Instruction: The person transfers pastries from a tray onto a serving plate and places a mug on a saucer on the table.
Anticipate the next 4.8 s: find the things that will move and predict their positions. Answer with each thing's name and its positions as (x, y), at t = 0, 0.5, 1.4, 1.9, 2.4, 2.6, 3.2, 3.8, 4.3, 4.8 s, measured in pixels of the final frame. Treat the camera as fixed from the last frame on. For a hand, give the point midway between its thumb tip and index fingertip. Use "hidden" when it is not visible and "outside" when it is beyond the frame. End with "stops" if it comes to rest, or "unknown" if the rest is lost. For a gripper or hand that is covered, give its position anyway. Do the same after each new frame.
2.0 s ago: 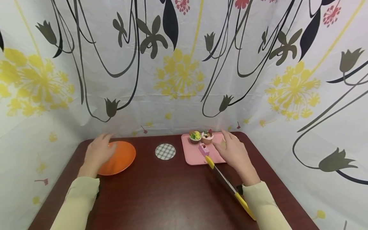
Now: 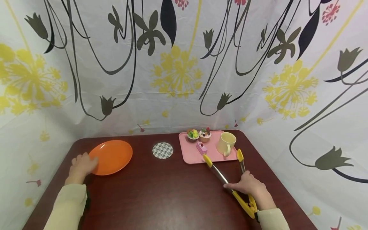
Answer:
yellow and metal tongs: (235, 180) (235, 179) (241, 181) (235, 180) (230, 173) (229, 171) (223, 167) stops
right hand: (241, 182) (241, 183) (246, 185) (240, 180) (232, 173) (230, 173) (227, 172) stops

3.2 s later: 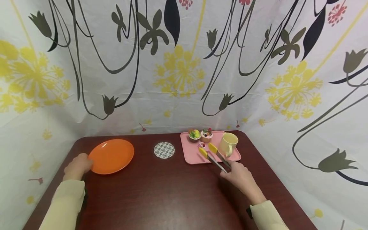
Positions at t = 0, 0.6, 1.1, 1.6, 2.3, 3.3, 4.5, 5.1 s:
yellow and metal tongs: (227, 168) (225, 167) (224, 166) (224, 166) (224, 167) (218, 163) (191, 157) (178, 157)
pink cake slice: (203, 147) (203, 147) (203, 147) (203, 147) (203, 147) (197, 143) (167, 137) (153, 138)
right hand: (229, 173) (227, 171) (226, 171) (226, 171) (227, 172) (220, 169) (191, 161) (179, 160)

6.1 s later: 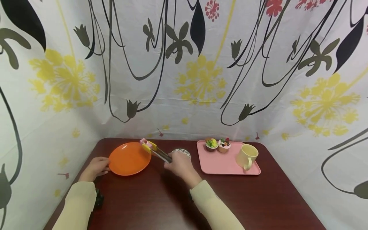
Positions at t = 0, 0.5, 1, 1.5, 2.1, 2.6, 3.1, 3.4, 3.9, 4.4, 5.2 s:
yellow and metal tongs: (168, 159) (164, 160) (161, 158) (159, 158) (158, 159) (159, 159) (160, 158) (163, 157) (171, 156) (181, 158) (196, 162)
pink cake slice: (145, 143) (142, 146) (140, 147) stops
right hand: (170, 164) (166, 166) (163, 165) (162, 163) (161, 164) (162, 165) (163, 164) (166, 162) (173, 160) (183, 160) (196, 165)

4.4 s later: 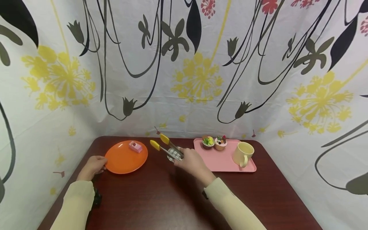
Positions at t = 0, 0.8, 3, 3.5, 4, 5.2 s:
yellow and metal tongs: (177, 157) (192, 160) (227, 173) (227, 172) (226, 169) (222, 163)
right hand: (179, 158) (193, 163) (228, 178) (230, 176) (229, 174) (226, 167)

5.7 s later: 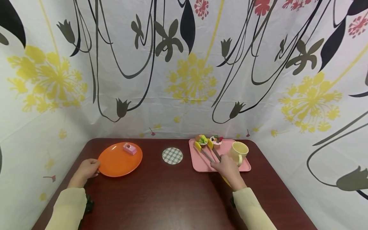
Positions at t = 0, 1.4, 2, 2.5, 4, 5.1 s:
yellow and metal tongs: (216, 160) (215, 159) (215, 159) (215, 160) (205, 158) (193, 158)
tart with green and yellow fruit topping: (201, 141) (202, 141) (202, 141) (203, 141) (190, 139) (177, 139)
right hand: (218, 165) (217, 163) (217, 164) (217, 163) (206, 162) (194, 161)

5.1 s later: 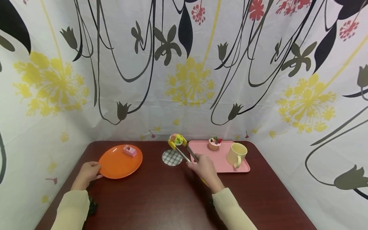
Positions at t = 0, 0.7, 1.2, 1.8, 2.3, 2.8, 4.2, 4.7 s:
yellow and metal tongs: (193, 159) (179, 161) (171, 162) (162, 163) (151, 165) (143, 166) (133, 166) (134, 167)
tart with green and yellow fruit topping: (177, 140) (162, 141) (153, 142) (141, 143) (127, 146) (119, 149) (111, 153) (112, 154)
right hand: (193, 162) (180, 160) (171, 161) (161, 164) (149, 166) (142, 168) (135, 169) (136, 170)

